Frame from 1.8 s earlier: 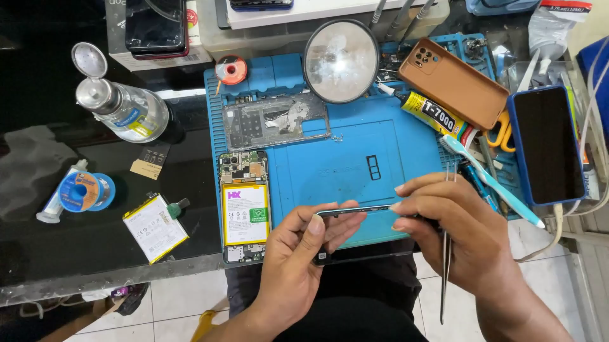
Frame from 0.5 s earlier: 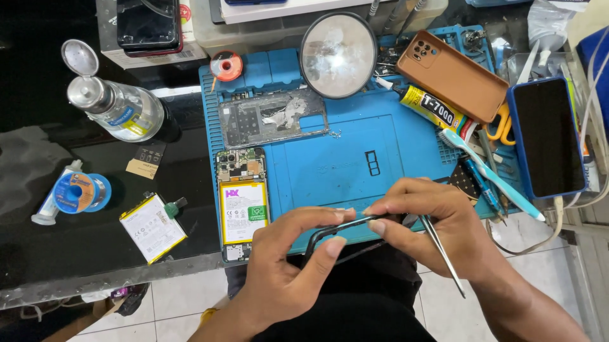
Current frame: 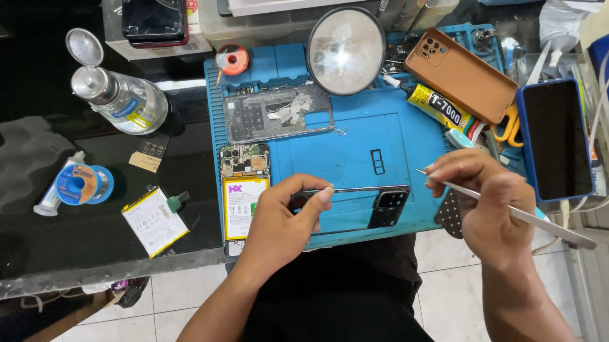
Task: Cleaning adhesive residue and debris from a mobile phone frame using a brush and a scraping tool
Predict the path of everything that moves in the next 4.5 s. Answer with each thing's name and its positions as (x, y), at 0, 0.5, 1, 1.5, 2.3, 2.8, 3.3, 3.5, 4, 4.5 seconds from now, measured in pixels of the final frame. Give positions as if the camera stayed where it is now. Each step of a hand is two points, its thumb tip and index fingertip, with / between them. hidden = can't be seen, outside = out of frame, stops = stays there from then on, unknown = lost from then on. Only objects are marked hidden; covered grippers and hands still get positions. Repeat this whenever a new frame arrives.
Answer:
black phone mid-frame: (350, 209) (347, 206) (325, 232) (334, 252) (299, 288) (294, 298) (280, 296) (262, 298) (241, 303) (218, 297)
metal tweezers: (504, 209) (454, 210) (531, 210) (506, 201) (479, 272) (416, 279) (408, 244) (388, 274) (366, 244) (343, 259)
teal and white toothbrush: (495, 173) (495, 173) (495, 173) (489, 184) (469, 249) (420, 274) (406, 229) (386, 277) (378, 238) (353, 253)
left hand: (329, 192)/(333, 191) (326, 186)/(328, 183) (290, 205)/(296, 201) (309, 228)/(314, 223) (247, 259)/(256, 247) (238, 262)/(246, 248) (223, 262)/(231, 246) (207, 265)/(217, 252) (177, 269)/(183, 254) (137, 266)/(143, 252)
right hand: (508, 179)/(437, 184) (401, 200)/(411, 196) (521, 171)/(504, 162) (484, 181)/(485, 164) (467, 264)/(464, 232) (413, 284)/(393, 261) (403, 243)/(389, 232) (376, 284)/(360, 272) (372, 236)/(356, 224) (346, 259)/(331, 248)

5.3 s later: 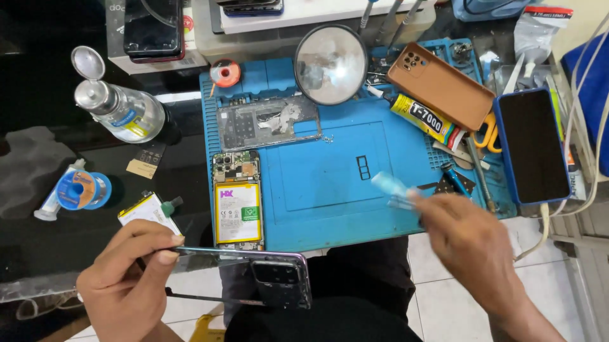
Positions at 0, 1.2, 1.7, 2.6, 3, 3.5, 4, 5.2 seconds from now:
black phone mid-frame: (233, 276) (204, 258) (213, 243) (236, 233) (244, 227) (315, 233) (346, 221) (345, 228)
metal tweezers: (414, 207) (356, 234) (324, 252) (384, 230) (379, 256) (441, 177) (400, 217) (403, 218)
teal and white toothbrush: (423, 204) (361, 230) (338, 245) (381, 225) (388, 249) (444, 181) (439, 182) (439, 182)
left hand: (174, 245)/(174, 238) (137, 239)/(138, 236) (149, 231)/(148, 228) (183, 213)/(182, 208) (194, 211)/(194, 206) (282, 208)/(288, 205) (327, 199)/(333, 195) (337, 197)/(335, 199)
right hand: (426, 215)/(411, 190) (360, 238)/(337, 223) (330, 250)/(311, 242) (381, 230)/(357, 219) (381, 250)/(361, 243) (438, 175)/(431, 159) (383, 216)/(374, 196) (369, 211)/(380, 210)

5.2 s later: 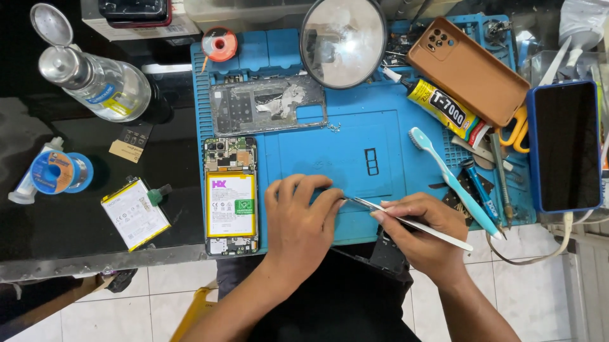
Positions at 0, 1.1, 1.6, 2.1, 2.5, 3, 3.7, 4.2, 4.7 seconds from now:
metal tweezers: (414, 224) (416, 217) (414, 216) (415, 213) (413, 213) (407, 217) (408, 212) (414, 222) (425, 251)
left hand: (341, 196)/(339, 198) (351, 232)/(354, 199) (350, 232)/(354, 199) (351, 231)/(353, 199) (353, 230)/(354, 200) (353, 230)/(355, 200) (352, 230)/(355, 200) (350, 217)/(344, 204) (353, 228)/(349, 234)
right hand: (376, 213)/(389, 214) (385, 214)/(399, 213) (385, 213)/(400, 216) (387, 211)/(399, 212) (383, 212)/(395, 213) (378, 215)/(391, 217) (380, 213)/(396, 211) (389, 230)/(405, 219) (391, 257)/(407, 248)

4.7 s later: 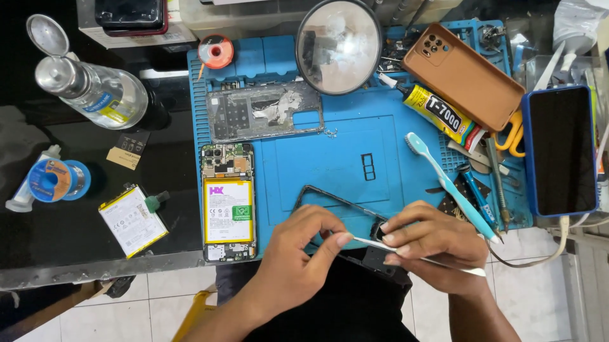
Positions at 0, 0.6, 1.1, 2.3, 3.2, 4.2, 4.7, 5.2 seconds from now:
metal tweezers: (419, 256) (435, 249) (412, 229) (399, 221) stops
left hand: (347, 233)/(344, 239) (323, 280)/(306, 298) (352, 249)/(344, 221) (346, 240)/(344, 204) stops
right hand: (386, 261)/(401, 253) (406, 251)/(421, 241) (382, 228)/(396, 225) (369, 218)/(385, 222) stops

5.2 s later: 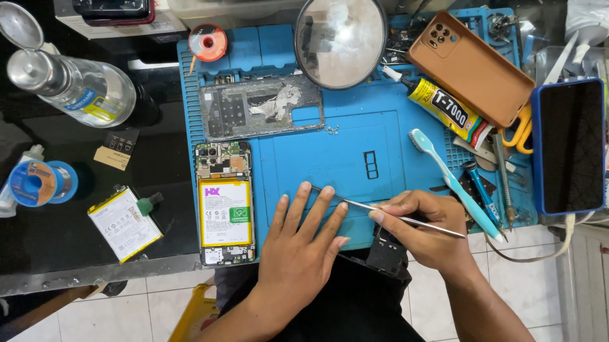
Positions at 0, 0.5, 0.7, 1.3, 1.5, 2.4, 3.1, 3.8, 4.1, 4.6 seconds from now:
left hand: (348, 239)/(346, 205) (348, 239)/(347, 205) (348, 239)/(347, 204) (346, 238)/(346, 204) (347, 238)/(346, 205) (344, 234)/(343, 207) (342, 190)/(340, 196) (327, 186)/(329, 194) (330, 193)/(331, 197) (332, 189)/(328, 194)
right hand: (375, 216)/(392, 222) (368, 217)/(384, 220) (361, 218)/(372, 216) (373, 216)/(387, 218) (372, 216)/(384, 217) (376, 220)/(388, 214) (378, 207)/(393, 209) (373, 206)/(386, 214) stops

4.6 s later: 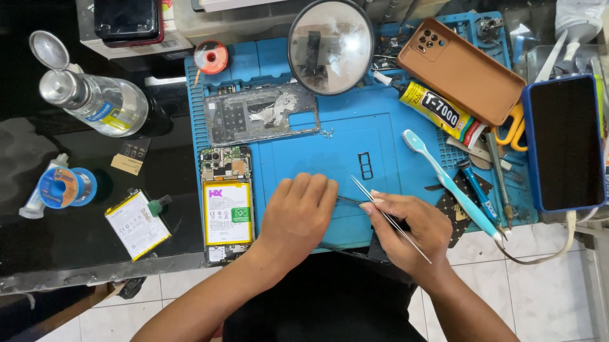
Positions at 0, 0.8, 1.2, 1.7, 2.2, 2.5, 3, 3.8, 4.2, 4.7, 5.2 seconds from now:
black phone mid-frame: (344, 227) (345, 228) (345, 228) (345, 227) (344, 229) (344, 228) (344, 223) (345, 221) (342, 218) (336, 216) (313, 213)
metal tweezers: (391, 219) (401, 219) (400, 216) (399, 218) (399, 217) (398, 217) (410, 231) (432, 225) (444, 231) (429, 225) (398, 244)
left hand: (328, 188)/(324, 193) (336, 216)/(336, 196) (337, 218)/(336, 196) (335, 217)/(337, 196) (336, 216)/(336, 195) (334, 216)/(336, 195) (354, 212)/(353, 195) (391, 291)/(383, 243) (357, 259)/(364, 255) (378, 266)/(371, 239) (324, 274)/(337, 252)
right hand: (366, 202)/(377, 208) (373, 212)/(386, 215) (371, 212)/(386, 215) (370, 214)/(386, 216) (371, 214)/(388, 219) (369, 212)/(383, 217) (378, 227)/(393, 225) (401, 217)/(414, 215) (414, 222)/(429, 219) (403, 215)/(417, 214) (367, 228)/(374, 228)

